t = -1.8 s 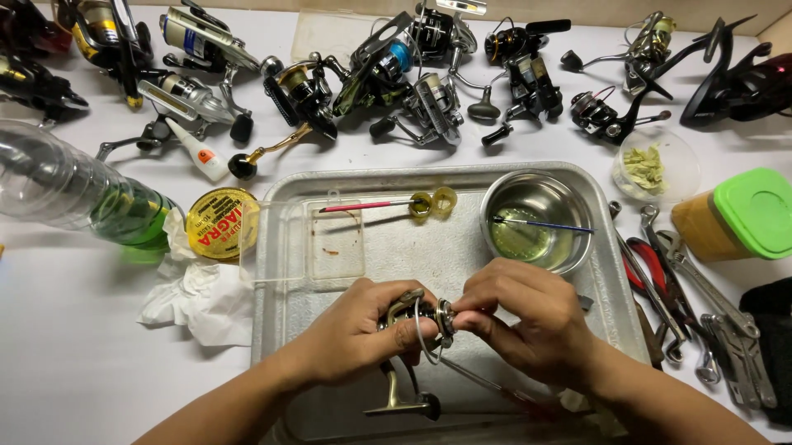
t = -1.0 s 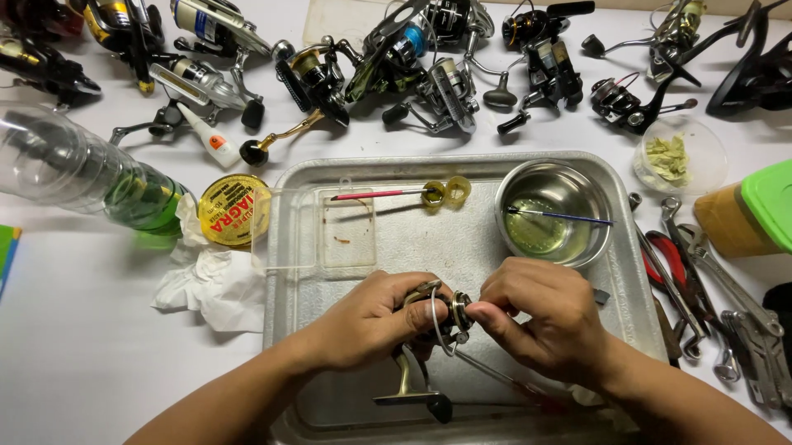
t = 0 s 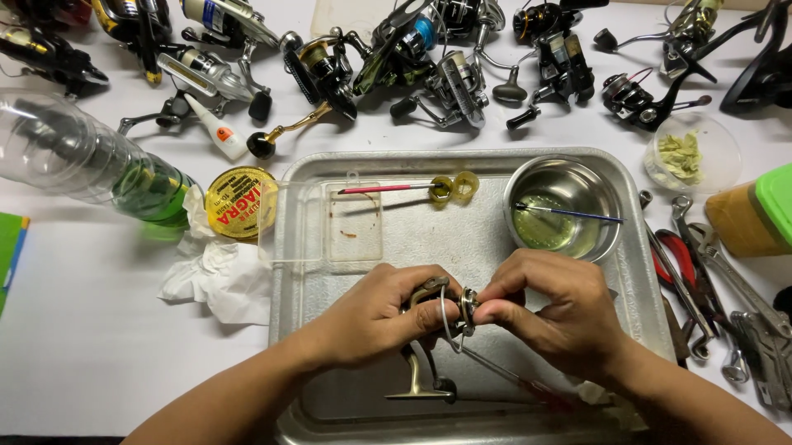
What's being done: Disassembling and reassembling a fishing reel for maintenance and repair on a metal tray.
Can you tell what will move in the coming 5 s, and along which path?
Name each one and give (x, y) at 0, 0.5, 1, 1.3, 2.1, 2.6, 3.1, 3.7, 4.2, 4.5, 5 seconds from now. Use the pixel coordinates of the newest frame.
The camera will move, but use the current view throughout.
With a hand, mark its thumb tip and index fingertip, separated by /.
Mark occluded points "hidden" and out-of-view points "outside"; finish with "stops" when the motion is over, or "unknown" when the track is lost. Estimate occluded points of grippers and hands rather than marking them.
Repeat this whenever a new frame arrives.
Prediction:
right hand: (473, 311)/(487, 306) (487, 308)/(476, 297) (478, 316)/(483, 297) (481, 308)/(489, 294) (487, 308)/(485, 299) (482, 313)/(493, 308) (482, 310)/(480, 289) (481, 317)/(476, 298) (483, 302)/(483, 294) (479, 310)/(475, 294) (486, 311)/(475, 305)

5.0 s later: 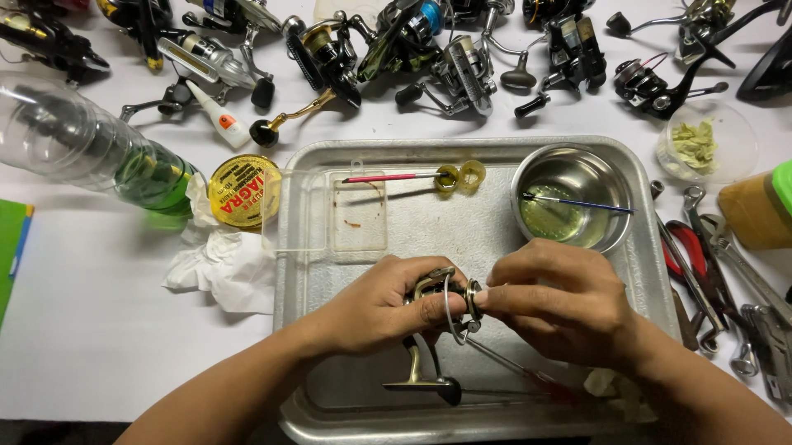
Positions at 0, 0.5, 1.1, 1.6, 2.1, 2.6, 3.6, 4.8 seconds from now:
left hand: (462, 301)/(467, 306) (463, 308)/(469, 309) (454, 290)/(465, 300) (461, 295)/(471, 302) (463, 299)/(470, 304) (453, 291)/(464, 301) (450, 283)/(462, 292) (463, 303)/(469, 307)
right hand: (493, 302)/(482, 296) (486, 325)/(492, 296) (489, 298)/(479, 284) (486, 298)/(494, 284) (483, 303)/(491, 290) (488, 302)/(480, 288) (501, 287)/(480, 295) (482, 323)/(488, 298)

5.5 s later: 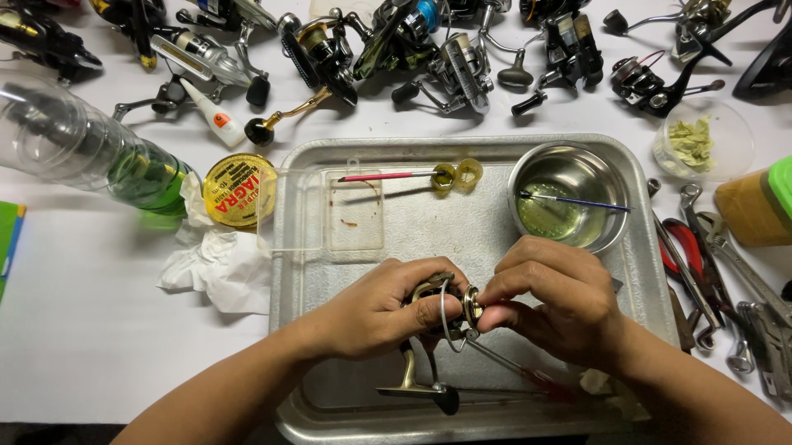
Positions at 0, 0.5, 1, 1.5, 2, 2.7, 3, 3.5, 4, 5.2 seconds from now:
champagne-silver spinning reel: (441, 308) (440, 306) (437, 295) (438, 292) (439, 291) (437, 288) (437, 288) (434, 285) (436, 283) (421, 252)
left hand: (459, 303)/(467, 305) (459, 303)/(468, 302) (459, 296)/(464, 291) (461, 294)/(465, 284) (465, 306)/(461, 284) (462, 302)/(459, 283) (460, 301)/(459, 282) (458, 291)/(458, 280) (458, 289)/(460, 276) (416, 247)/(430, 238)
right hand: (478, 323)/(486, 295) (479, 317)/(488, 295) (478, 303)/(485, 287) (483, 286)/(484, 296) (480, 290)/(485, 297) (483, 294)/(480, 281) (482, 292)/(479, 280) (486, 282)/(482, 272) (486, 276)/(481, 266) (488, 341)/(474, 328)

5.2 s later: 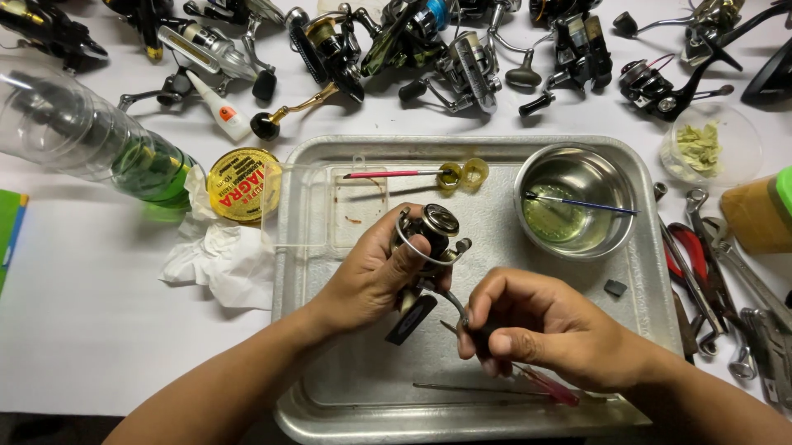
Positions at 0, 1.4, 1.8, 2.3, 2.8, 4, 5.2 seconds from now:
champagne-silver spinning reel: (427, 251) (448, 231) (463, 220) (453, 228) (445, 230) (454, 240) (454, 244)
left hand: (422, 246)/(436, 237) (437, 263)/(462, 286) (444, 262)/(455, 260) (436, 273)/(441, 288) (431, 271)/(433, 290) (437, 296)/(434, 312) (439, 299)/(433, 318)
right hand: (494, 342)/(479, 328) (501, 301)/(506, 289) (497, 299)/(508, 290) (521, 254)/(539, 234) (478, 329)/(499, 328) (521, 271)/(555, 282) (475, 339)/(509, 346)

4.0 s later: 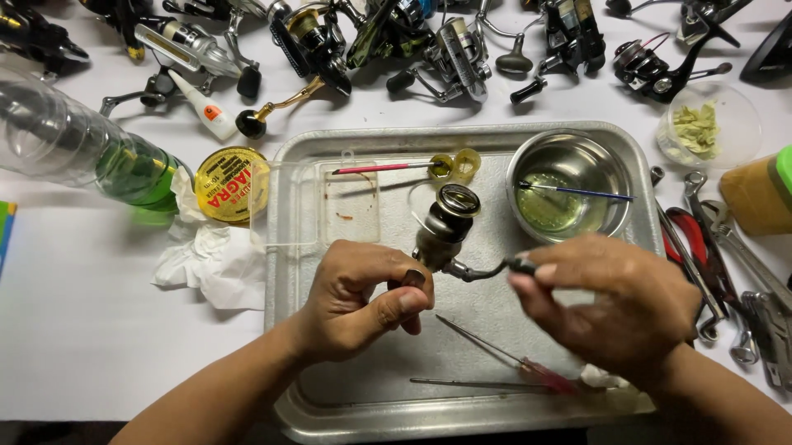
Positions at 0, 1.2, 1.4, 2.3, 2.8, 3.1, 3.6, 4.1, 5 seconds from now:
champagne-silver spinning reel: (443, 234) (445, 237) (449, 238) (452, 236) (468, 257) (493, 290) (517, 301) (480, 289) (427, 257)
left hand: (425, 292)/(424, 308) (427, 295)/(423, 315) (430, 304)/(426, 320) (429, 299)/(419, 324) (439, 320)/(430, 333) (453, 360)/(452, 360) (460, 348)/(462, 336) (460, 342)/(465, 324) (474, 350)/(445, 314)
right hand: (513, 264)/(548, 274) (468, 334)/(504, 340) (518, 298)/(543, 309) (548, 331)/(578, 324) (543, 358)/(547, 305) (514, 325)/(480, 246) (506, 317)/(493, 269) (489, 305)/(484, 259) (485, 299)/(484, 285)

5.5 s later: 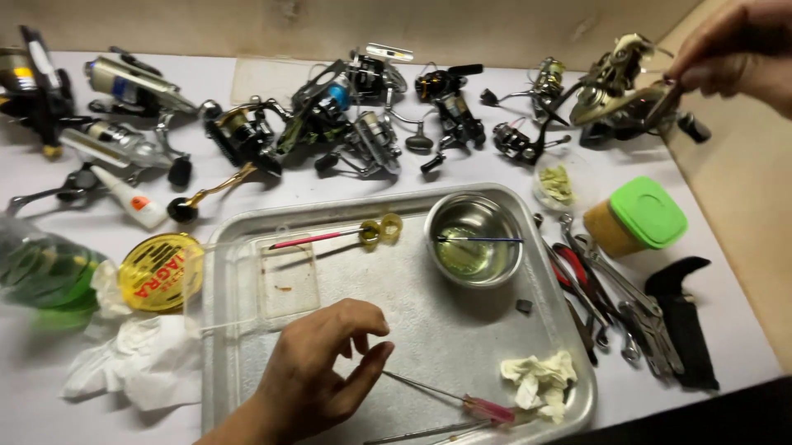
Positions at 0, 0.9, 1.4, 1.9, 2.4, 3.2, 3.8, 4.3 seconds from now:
champagne-silver spinning reel: (613, 89) (603, 145) (576, 160) (562, 164) stops
small black spinning reel with orange-gold accents: (439, 83) (439, 83) (439, 83) (439, 83) (439, 83) (439, 83) (448, 52) outside
left hand: (386, 345)/(382, 335) (375, 332)/(371, 322) (355, 333)/(367, 327) (327, 354)/(341, 353) (345, 347)/(369, 344) (374, 337)/(378, 318) (374, 337)/(377, 324) (374, 339)/(376, 334)
right hand: (678, 75)/(679, 69) (625, 142)/(616, 143) (633, 126)/(621, 120) (588, 197)/(585, 182) (475, 359)/(466, 348) (472, 66)/(450, 45) (469, 46)/(466, 38) outside

